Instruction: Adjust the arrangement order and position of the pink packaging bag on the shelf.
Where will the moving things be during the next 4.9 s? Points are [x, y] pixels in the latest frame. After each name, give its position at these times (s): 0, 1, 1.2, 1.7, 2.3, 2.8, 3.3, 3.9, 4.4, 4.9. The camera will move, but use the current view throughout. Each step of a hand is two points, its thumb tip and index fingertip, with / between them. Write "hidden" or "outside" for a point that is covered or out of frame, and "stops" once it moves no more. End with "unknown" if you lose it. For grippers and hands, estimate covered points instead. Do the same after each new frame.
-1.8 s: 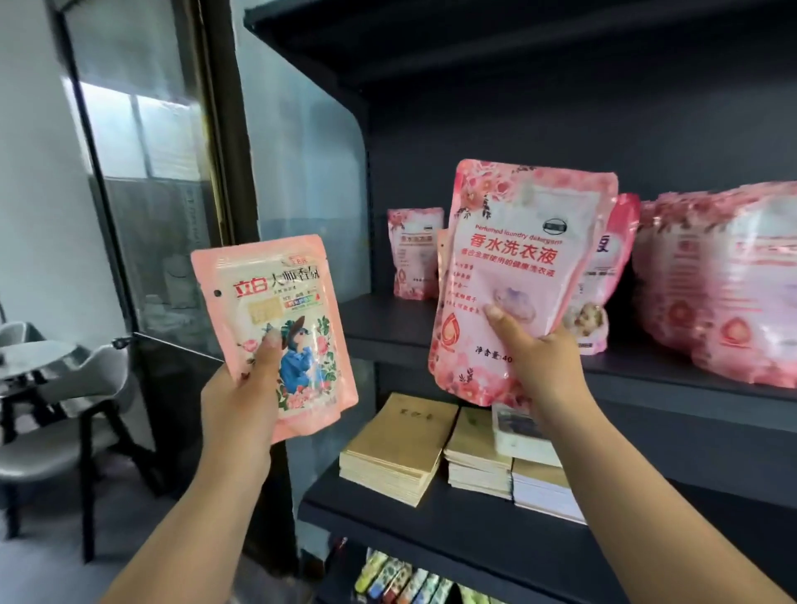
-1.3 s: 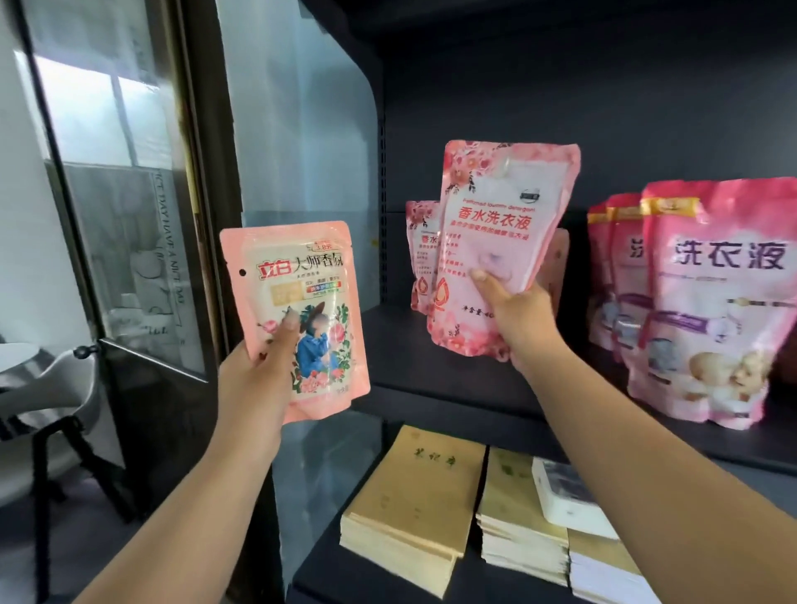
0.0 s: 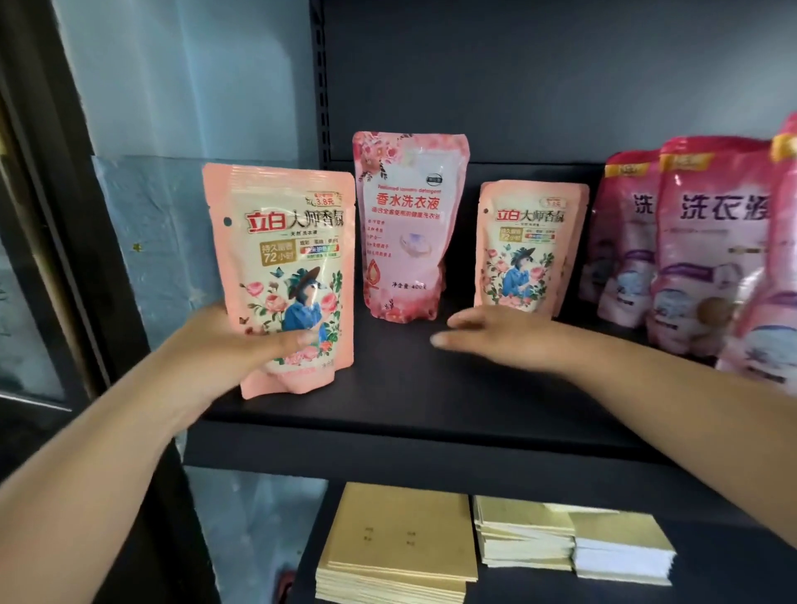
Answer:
small peach pouch with lady illustration: [286, 279] [515, 261] [519, 262] [519, 262] hidden hidden hidden hidden hidden hidden
left hand: [323, 336]/[316, 301] [513, 302]/[477, 272] [515, 317]/[506, 291] unknown
right hand: [426, 335]/[439, 321] [542, 470]/[533, 363] [587, 451]/[579, 400] unknown

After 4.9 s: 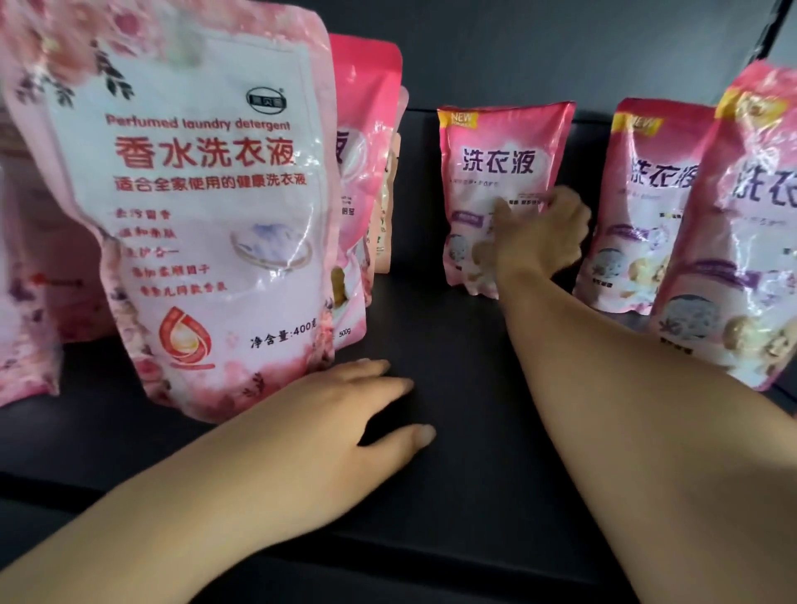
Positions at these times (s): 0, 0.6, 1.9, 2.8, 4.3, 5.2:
bright pink baby detergent pouch: [501, 197] [258, 161] stops
bright pink baby detergent pouch: [361, 187] [357, 185] [511, 220] stops
pale pink floral perfumed detergent pouch: [199, 205] [199, 205] [199, 205] [199, 205] [164, 198] [297, 212]
pale pink floral perfumed detergent pouch: [22, 286] [22, 286] [22, 286] [22, 286] [22, 286] outside
left hand: [447, 409]/[444, 334] [386, 327]/[381, 355] [511, 295]/[480, 267] [324, 259]/[293, 200] [220, 278]/[145, 170] outside
right hand: [499, 198]/[538, 198] [367, 188]/[350, 217] [551, 188]/[535, 209] [487, 166]/[512, 139] [334, 235]/[356, 234] [289, 234]/[299, 234]

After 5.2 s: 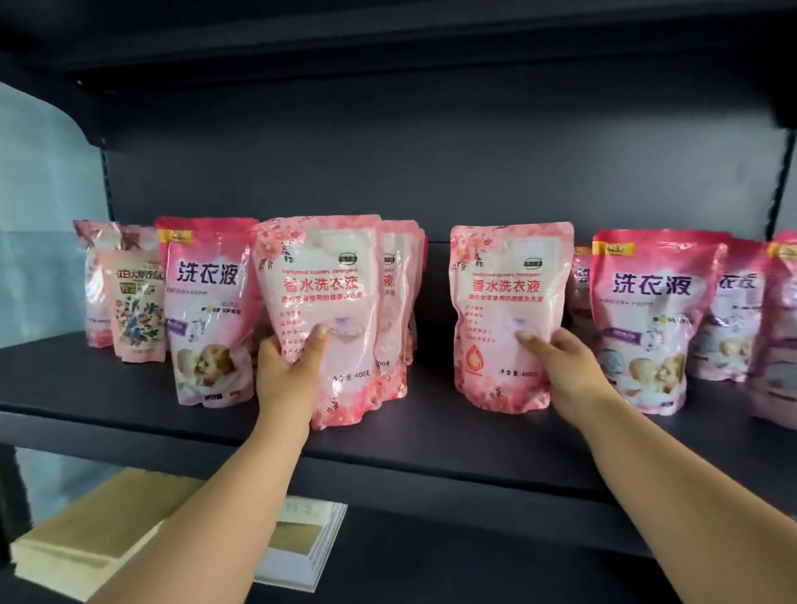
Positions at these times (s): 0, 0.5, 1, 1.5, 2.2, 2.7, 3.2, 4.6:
pale pink floral perfumed detergent pouch: [324, 320] [359, 316] [365, 316] [365, 316] [365, 316] [365, 316] [365, 316] [353, 310]
bright pink baby detergent pouch: [209, 311] [209, 311] [220, 307] [214, 303] [383, 251] [704, 325] [723, 339] [726, 343]
left hand: [324, 321]/[307, 326] [333, 332]/[309, 319] [228, 441]/[231, 403] [123, 405]/[167, 401] [364, 302]/[335, 256] [720, 358]/[683, 323] [737, 368]/[688, 327] [390, 350]/[306, 295]
right hand: [514, 330]/[515, 330] [515, 316]/[537, 307] [211, 346]/[239, 345] [211, 339]/[223, 338] [414, 312]/[402, 299] [757, 334]/[707, 334] [767, 357]/[755, 358] [488, 326]/[506, 329]

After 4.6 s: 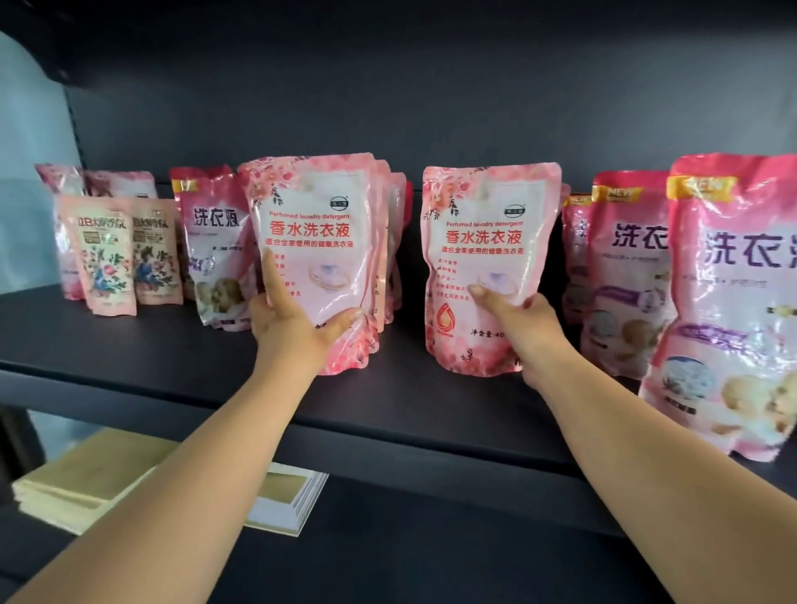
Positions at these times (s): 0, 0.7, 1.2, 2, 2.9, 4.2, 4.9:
pale pink floral perfumed detergent pouch: [486, 268] [400, 285] [300, 273] [311, 269] [307, 263] [183, 259] [183, 259]
pale pink floral perfumed detergent pouch: [314, 262] [284, 262] hidden hidden hidden hidden hidden
pale pink floral perfumed detergent pouch: [514, 254] [514, 254] [490, 260] [494, 264] [447, 278] [361, 269] [363, 274]
bunch of small peach pouches: hidden hidden hidden hidden [519, 264] [489, 269] [485, 267]
left hand: [358, 307]/[264, 245] [407, 332]/[367, 293] [319, 322]/[296, 295] [352, 365]/[254, 266] [323, 330]/[244, 265] [392, 331]/[353, 301] [391, 329]/[349, 300]
right hand: [467, 282]/[490, 286] [414, 308]/[400, 303] [480, 276]/[512, 286] [466, 300]/[476, 282] [438, 327]/[423, 304] [469, 277]/[484, 279] [479, 265]/[480, 275]

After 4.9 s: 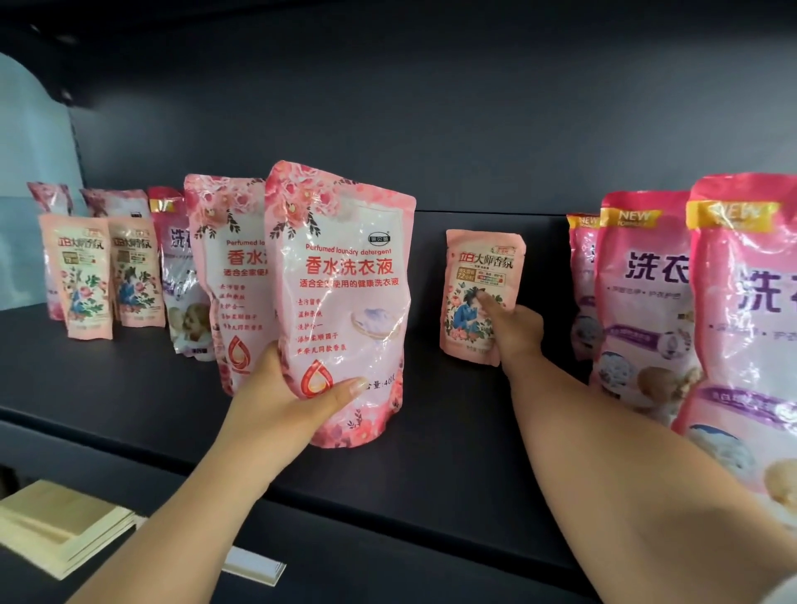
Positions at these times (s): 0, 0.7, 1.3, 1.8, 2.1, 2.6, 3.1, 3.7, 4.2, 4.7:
pale pink floral perfumed detergent pouch: [339, 304] [69, 237] outside outside outside outside stops
bunch of small peach pouches: [481, 296] [428, 320] [60, 286] [83, 281] [114, 295] [130, 288] stops
bright pink baby detergent pouch: [179, 274] [179, 274] [179, 274] [179, 274] [179, 274] [179, 274] [204, 270] [145, 275] [17, 309] [382, 343]
left hand: [361, 372]/[316, 335] [136, 352]/[100, 310] outside outside outside outside [21, 382]/[81, 362] [35, 344]/[97, 309] outside/[76, 330] [296, 533]/[322, 453]
right hand: [476, 293]/[478, 303] [402, 308]/[417, 334] outside [28, 275]/[38, 283] [30, 324]/[52, 304] [145, 299]/[193, 306] [179, 294]/[240, 303] [143, 314]/[162, 311] [9, 336]/[104, 321] [397, 329]/[468, 347]

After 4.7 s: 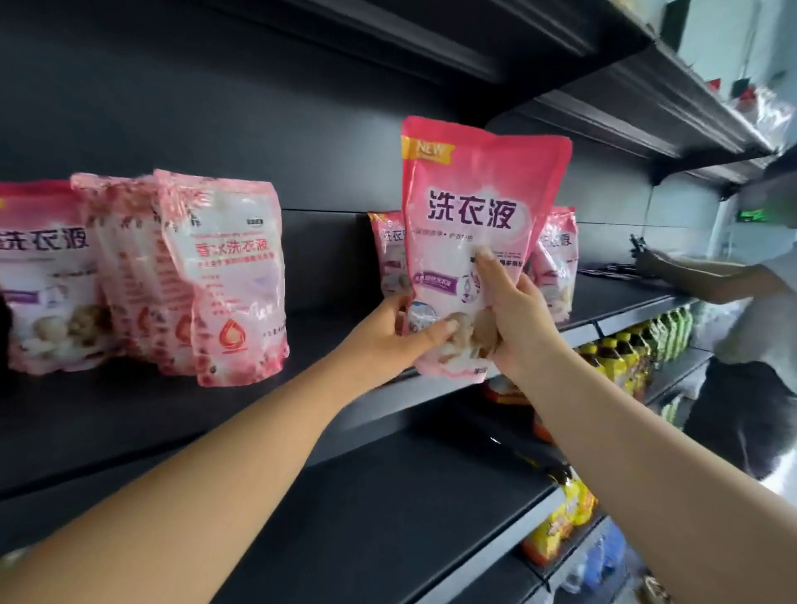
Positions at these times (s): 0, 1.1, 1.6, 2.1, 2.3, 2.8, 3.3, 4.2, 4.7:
pale pink floral perfumed detergent pouch: [232, 280] [232, 280] [232, 280] [232, 280] [232, 280] [219, 280] [185, 289] [186, 288] [194, 283]
bright pink baby detergent pouch: [473, 249] [332, 250] [333, 247] [336, 249] [357, 244] stops
bright pink baby detergent pouch: hidden [256, 256] [256, 256] [256, 256] [256, 256] [256, 256] [245, 258] [294, 261] [329, 264]
left hand: [456, 324]/[441, 304] [315, 262]/[312, 276] [323, 254]/[310, 275] [317, 272]/[293, 282] [347, 274]/[331, 269] [282, 283]/[152, 232] [233, 280]/[129, 247] [224, 274]/[157, 248] [240, 277]/[148, 237]
right hand: [474, 245]/[462, 257] [326, 247]/[323, 260] [330, 244]/[330, 260] [334, 257]/[338, 272] [340, 253]/[341, 256] [269, 261]/[263, 278] [238, 264]/[237, 282] [298, 279]/[307, 290] [341, 262]/[316, 267]

